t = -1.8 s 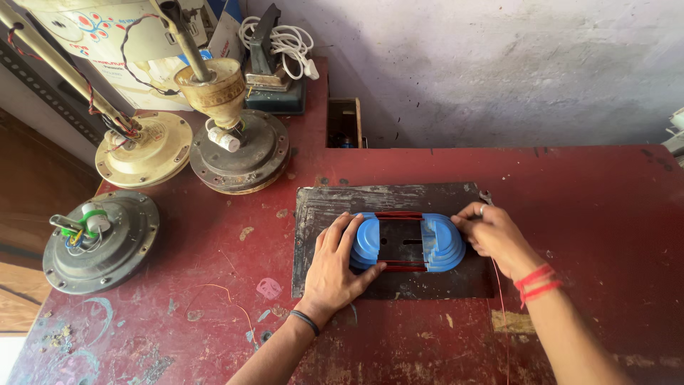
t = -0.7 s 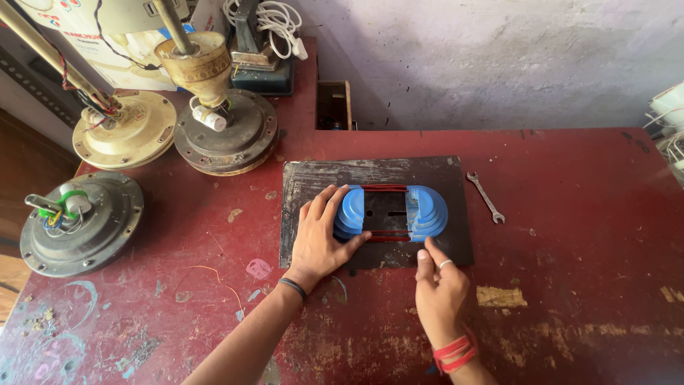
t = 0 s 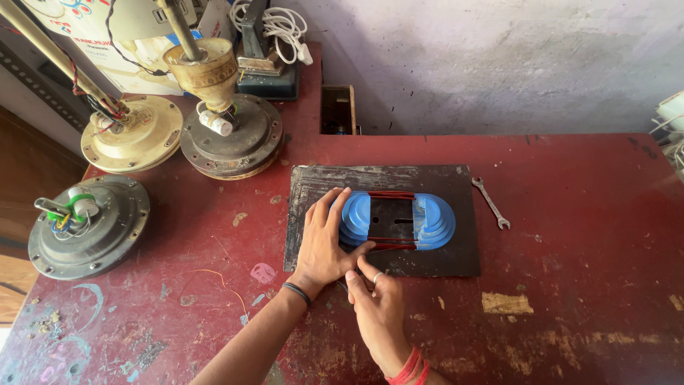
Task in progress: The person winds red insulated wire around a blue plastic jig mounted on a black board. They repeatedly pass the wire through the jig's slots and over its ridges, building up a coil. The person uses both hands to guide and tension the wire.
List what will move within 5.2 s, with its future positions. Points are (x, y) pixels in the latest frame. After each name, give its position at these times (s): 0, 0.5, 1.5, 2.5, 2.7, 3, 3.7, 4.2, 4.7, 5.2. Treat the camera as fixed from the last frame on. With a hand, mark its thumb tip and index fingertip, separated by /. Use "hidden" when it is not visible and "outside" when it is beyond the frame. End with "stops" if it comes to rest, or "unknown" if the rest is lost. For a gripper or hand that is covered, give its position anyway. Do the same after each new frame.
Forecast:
left hand: (371, 247)/(346, 188) (376, 247)/(346, 190) (334, 227)/(337, 188) (333, 211)/(332, 200) (332, 221)/(339, 194) (375, 250)/(355, 192) (378, 241)/(350, 190) (377, 240)/(348, 189) (385, 255)/(348, 190) (371, 244)/(351, 192)
right hand: (349, 274)/(353, 251) (349, 271)/(346, 257) (397, 199)/(398, 195) (394, 185)/(410, 186) (409, 190)/(420, 191) (427, 198)/(435, 202) (455, 218)/(452, 213) (428, 251)/(431, 240) (359, 271)/(363, 253) (342, 272)/(335, 266)

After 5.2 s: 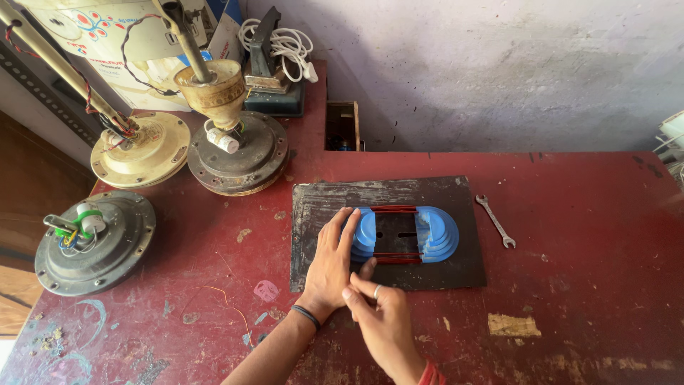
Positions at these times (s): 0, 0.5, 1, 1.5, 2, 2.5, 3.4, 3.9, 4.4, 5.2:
red insulated winding wire: (393, 210) (395, 208) (384, 254) (393, 207) stops
left hand: (375, 262)/(355, 209) (355, 260)/(355, 213) (340, 246)/(344, 208) (339, 228)/(346, 214) (353, 259)/(352, 210) (378, 263)/(362, 208) (379, 262)/(357, 206) (382, 273)/(351, 207) (379, 262)/(353, 211) (361, 259)/(355, 212)
right hand: (345, 290)/(339, 284) (400, 279)/(388, 284) (366, 219)/(364, 219) (388, 186)/(399, 184) (412, 203)/(425, 202) (446, 214)/(452, 219) (425, 278)/(432, 265) (368, 282)/(382, 263) (343, 291)/(354, 270) (371, 280)/(365, 287)

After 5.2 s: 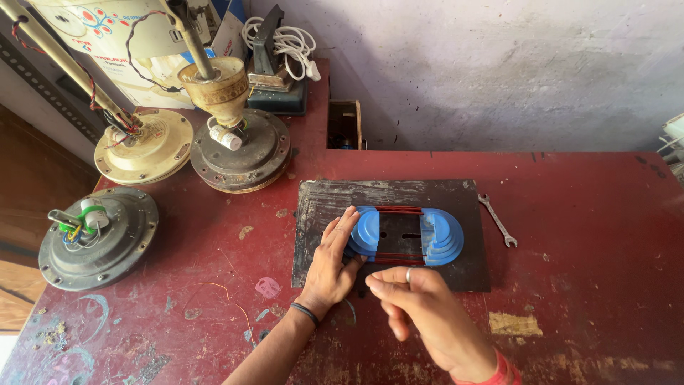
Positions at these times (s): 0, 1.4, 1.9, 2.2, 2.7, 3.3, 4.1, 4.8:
left hand: (363, 258)/(358, 211) (337, 238)/(348, 210) (384, 267)/(355, 207) (386, 256)/(351, 207) (386, 255)/(350, 205) (379, 268)/(359, 207) (383, 261)/(359, 209) (365, 259)/(352, 210)
right hand: (373, 279)/(367, 286) (411, 201)/(426, 199) (447, 215)/(446, 216) (444, 205)/(443, 205) (460, 235)/(457, 238) (407, 265)/(421, 251) (344, 305)/(351, 287) (379, 303)/(356, 297)

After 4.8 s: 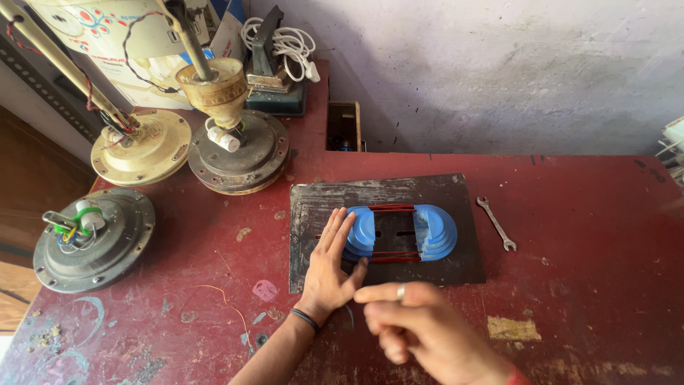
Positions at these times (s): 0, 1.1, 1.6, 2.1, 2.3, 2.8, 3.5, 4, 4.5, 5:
left hand: (363, 261)/(350, 212) (339, 240)/(343, 212) (332, 229)/(332, 212) (377, 262)/(352, 208) (381, 258)/(354, 208) (380, 258)/(356, 207) (387, 275)/(356, 208) (395, 272)/(350, 209) (369, 262)/(351, 214) (350, 257)/(344, 214)
right hand: (376, 306)/(354, 299) (417, 189)/(417, 182) (398, 171)/(411, 172) (433, 201)/(435, 198) (451, 211)/(446, 207) (455, 256)/(455, 242) (400, 272)/(407, 258) (363, 291)/(368, 274) (365, 295)/(358, 283) (396, 272)/(378, 275)

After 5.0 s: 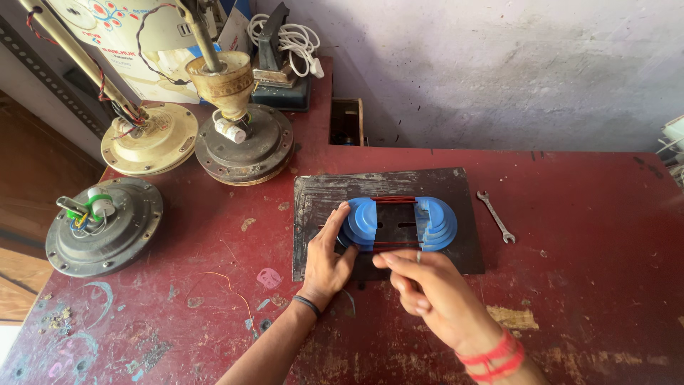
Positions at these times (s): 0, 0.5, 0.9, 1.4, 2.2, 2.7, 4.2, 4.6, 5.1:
red insulated winding wire: (393, 200) (394, 245) (395, 203) (393, 202) (394, 203) (391, 201) (390, 200) (392, 197) (387, 200)
left hand: (351, 247)/(346, 205) (337, 232)/(343, 203) (337, 224)/(337, 203) (377, 248)/(354, 200) (378, 249)/(354, 200) (377, 251)/(352, 198) (362, 250)/(349, 209) (347, 242)/(345, 208) (338, 227)/(341, 209)
right hand: (396, 259)/(378, 263) (365, 191)/(369, 188) (370, 188)/(385, 181) (415, 163)/(419, 174) (456, 218)/(456, 222) (427, 259)/(428, 249) (397, 280)/(382, 276) (364, 225)/(356, 232) (366, 185)/(377, 180)

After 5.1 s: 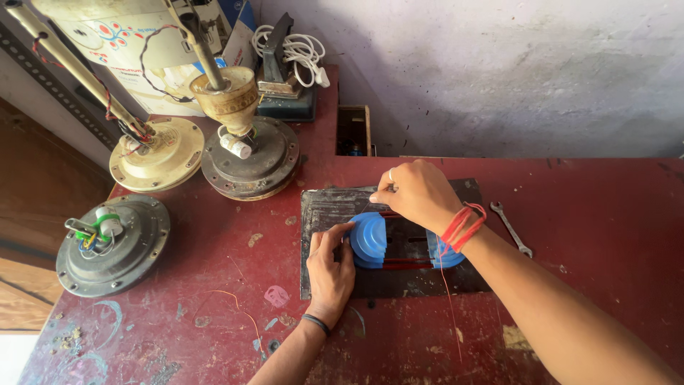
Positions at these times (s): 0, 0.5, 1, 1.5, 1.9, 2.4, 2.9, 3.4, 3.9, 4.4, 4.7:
left hand: (345, 242)/(348, 225) (374, 268)/(361, 215) (380, 265)/(361, 213) (380, 266)/(360, 214) (380, 264)/(359, 215) (393, 280)/(364, 214) (396, 273)/(365, 216) (375, 268)/(364, 219) (367, 262)/(351, 218) (350, 255)/(345, 217) (344, 242)/(341, 214)
right hand: (374, 200)/(385, 194) (396, 190)/(414, 197) (441, 203)/(445, 214) (464, 227)/(466, 232) (461, 271)/(462, 263) (417, 283)/(428, 265) (353, 307)/(360, 286) (375, 313)/(370, 302) (424, 263)/(402, 264) (411, 221)/(409, 213) (388, 187)/(392, 185)

